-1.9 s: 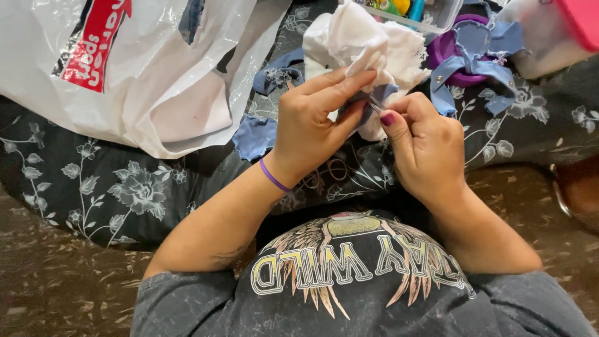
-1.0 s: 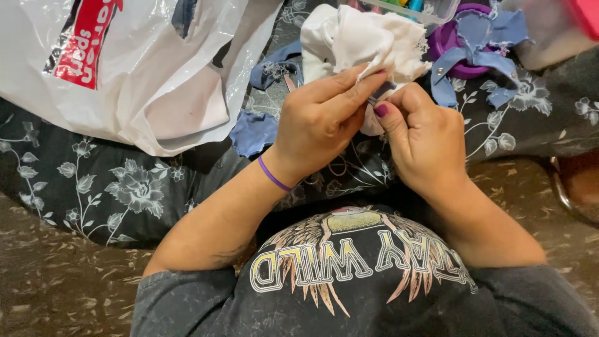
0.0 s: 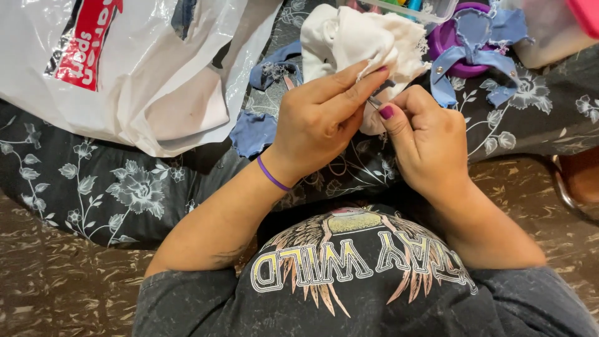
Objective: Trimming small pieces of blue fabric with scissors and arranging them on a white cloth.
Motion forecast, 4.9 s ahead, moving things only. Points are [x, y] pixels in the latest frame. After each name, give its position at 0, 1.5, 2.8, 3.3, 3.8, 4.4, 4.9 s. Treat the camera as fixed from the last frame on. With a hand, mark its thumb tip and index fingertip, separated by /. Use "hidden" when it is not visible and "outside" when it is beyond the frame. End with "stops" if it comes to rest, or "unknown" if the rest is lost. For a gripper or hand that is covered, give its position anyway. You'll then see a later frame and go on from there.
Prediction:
white cloth with blue trim: [365, 53] [367, 51] [369, 52] [367, 53] [369, 52] [373, 63] [374, 62]
small thread snips scissors: [378, 107] [381, 104] [383, 107] [382, 106] [381, 103] [416, 102] [387, 113]
left hand: [359, 89]/[385, 74] [354, 93]/[387, 71] [357, 95]/[391, 63] [357, 98]/[393, 70] [354, 108]/[392, 67] [359, 119]/[380, 52] [356, 118]/[383, 57]
right hand: [388, 105]/[391, 118] [392, 103]/[396, 117] [393, 106]/[397, 120] [393, 104]/[395, 115] [388, 100]/[396, 110] [425, 99]/[425, 114] [395, 110]/[399, 120]

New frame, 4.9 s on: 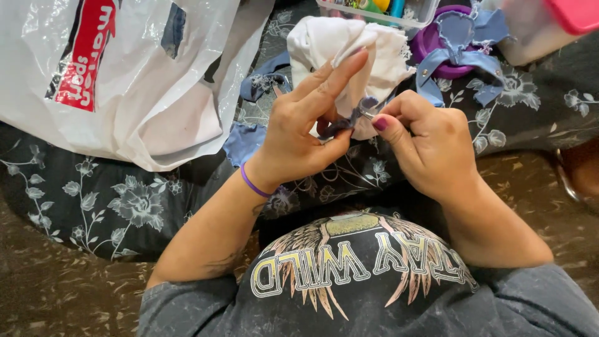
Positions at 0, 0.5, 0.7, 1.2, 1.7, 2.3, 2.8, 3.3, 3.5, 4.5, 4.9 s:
white cloth with blue trim: [354, 71] [351, 70] [349, 70] [344, 63] [345, 62] [346, 60] [341, 61] [342, 63] stops
small thread snips scissors: [373, 118] [369, 119] [381, 115] [411, 76] [395, 73] [393, 109] [398, 94] [358, 110] [356, 110] [357, 108] [362, 113]
left hand: [342, 124]/[361, 66] [341, 127]/[368, 70] [342, 130]/[365, 64] [340, 133]/[365, 65] [336, 122]/[371, 102] [335, 115]/[363, 71] [337, 95]/[348, 73] [342, 100]/[356, 82] [344, 101]/[358, 83] [348, 107]/[364, 86] [351, 108]/[366, 85]
right hand: [379, 115]/[385, 124] [377, 118]/[387, 127] [390, 113]/[391, 127] [375, 80]/[385, 82] [366, 79]/[363, 76] [368, 110]/[368, 116] [392, 96]/[391, 92] [363, 110]/[365, 118] [362, 110]/[365, 121] [362, 106]/[371, 121] [368, 108]/[368, 123]

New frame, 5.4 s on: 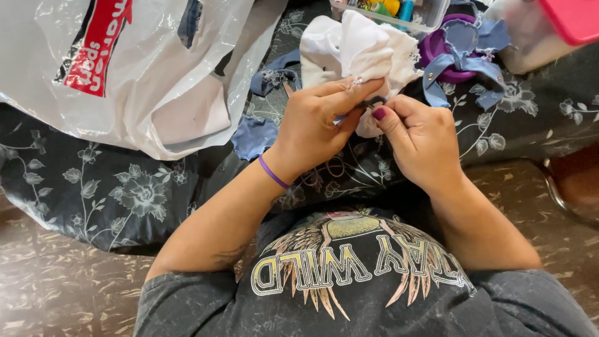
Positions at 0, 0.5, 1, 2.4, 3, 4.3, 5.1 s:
right hand: [380, 102]/[378, 122] [384, 103]/[379, 121] [385, 106]/[380, 125] [388, 107]/[384, 127] [383, 103]/[385, 127] [381, 104]/[382, 132] [386, 104]/[385, 138]

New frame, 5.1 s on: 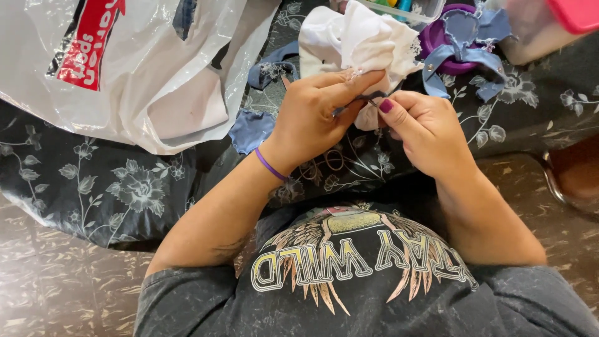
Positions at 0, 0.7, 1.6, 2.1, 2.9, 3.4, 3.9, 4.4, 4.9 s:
right hand: [385, 96]/[384, 130] [380, 93]/[386, 125] [381, 94]/[384, 131] [377, 96]/[386, 132] [387, 102]/[398, 135] [382, 99]/[402, 133] [385, 101]/[412, 136] [384, 100]/[404, 134] [382, 101]/[404, 134]

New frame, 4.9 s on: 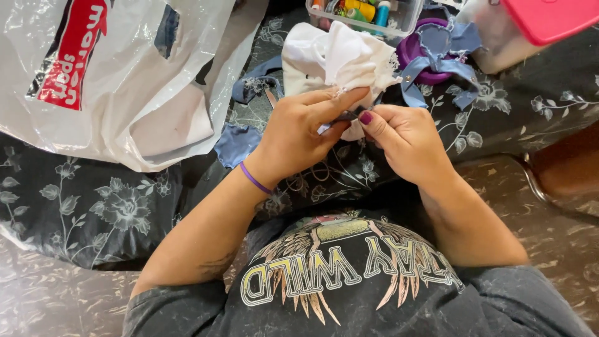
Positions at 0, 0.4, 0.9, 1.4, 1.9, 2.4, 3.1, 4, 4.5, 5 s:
small thread snips scissors: [358, 115] [360, 120] [362, 123] [364, 125] [365, 124] [364, 123] [365, 122] [363, 122] [367, 124] [363, 119]
left hand: [344, 120]/[366, 89] [347, 132]/[370, 97] [345, 134]/[369, 95] [345, 127]/[370, 92] [348, 126]/[373, 92] [347, 124]/[375, 96] [349, 121]/[376, 94] [351, 120]/[376, 93] [348, 120]/[373, 91] [345, 118]/[374, 94]
right hand: [362, 113]/[385, 144] [362, 121]/[366, 145] [365, 122]/[372, 147] [369, 122]/[379, 150] [372, 122]/[387, 149] [372, 122]/[390, 148] [373, 122]/[381, 140] stops

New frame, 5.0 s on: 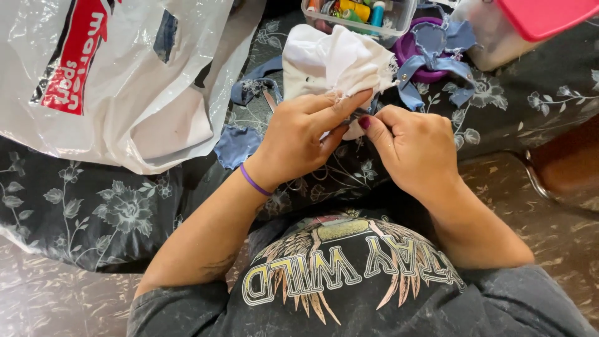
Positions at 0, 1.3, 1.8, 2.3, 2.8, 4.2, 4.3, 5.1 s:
small thread snips scissors: [358, 118] [366, 118] [389, 91] [388, 89] [373, 124] [358, 123] stops
left hand: [340, 118]/[368, 92] [341, 120]/[361, 85] [344, 124]/[362, 76] [340, 120]/[357, 96] [346, 113]/[351, 92] [342, 114]/[365, 98] [346, 117]/[366, 97] [343, 115]/[358, 91]
right hand: [367, 118]/[378, 135] [376, 114]/[379, 137] [343, 90]/[355, 98] [360, 88]/[366, 103] [382, 115]/[370, 121] [367, 120]/[365, 139] [368, 120]/[366, 140] [363, 116]/[365, 135]

